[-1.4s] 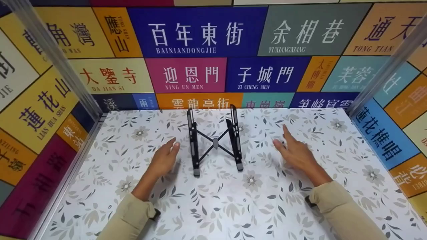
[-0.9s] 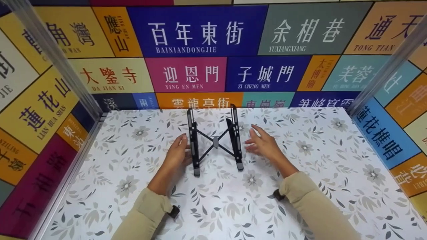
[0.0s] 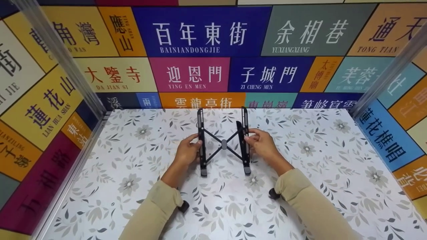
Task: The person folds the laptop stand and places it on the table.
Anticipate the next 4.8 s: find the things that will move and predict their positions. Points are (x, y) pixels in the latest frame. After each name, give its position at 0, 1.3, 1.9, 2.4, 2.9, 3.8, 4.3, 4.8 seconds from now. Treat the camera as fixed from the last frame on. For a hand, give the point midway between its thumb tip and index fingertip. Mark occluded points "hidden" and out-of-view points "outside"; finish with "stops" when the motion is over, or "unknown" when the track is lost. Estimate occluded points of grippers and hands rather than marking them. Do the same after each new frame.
black folding laptop stand: (224, 144) (236, 151) (236, 150) (237, 147) (236, 145) (232, 145) stops
left hand: (207, 134) (217, 146) (218, 146) (223, 146) (228, 147) (232, 147) (236, 155) (235, 155)
right hand: (248, 132) (262, 146) (260, 146) (257, 147) (249, 147) (239, 147) (241, 119) (231, 113)

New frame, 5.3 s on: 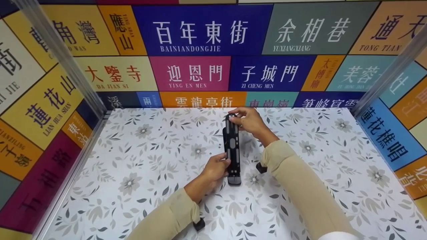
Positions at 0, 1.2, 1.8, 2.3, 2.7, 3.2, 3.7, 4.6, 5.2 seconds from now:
left hand: (237, 154) (231, 157) (229, 158) (223, 161) (220, 172) (219, 172) (210, 166) (206, 153) (214, 152)
right hand: (232, 113) (247, 119) (251, 123) (257, 124) (252, 145) (251, 146) (253, 149) (260, 164) (261, 163)

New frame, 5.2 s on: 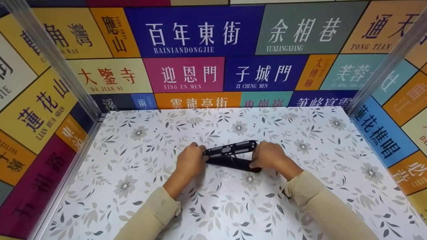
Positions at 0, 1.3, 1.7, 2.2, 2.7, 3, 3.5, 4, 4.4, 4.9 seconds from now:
left hand: (210, 153) (222, 153) (225, 143) (229, 140) (231, 137) (231, 137) (219, 140) (221, 145) (222, 142) (221, 137)
right hand: (257, 162) (251, 162) (244, 169) (241, 173) (236, 173) (235, 175) (241, 167) (243, 146) (243, 142) (240, 139)

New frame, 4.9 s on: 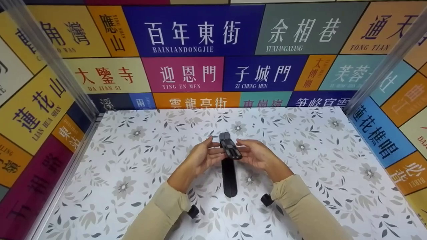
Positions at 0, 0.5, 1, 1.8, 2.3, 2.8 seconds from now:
left hand: (221, 137) (229, 154) (228, 163) (233, 172) (238, 169) (238, 168)
right hand: (240, 139) (236, 151) (235, 158) (237, 171) (243, 167) (243, 166)

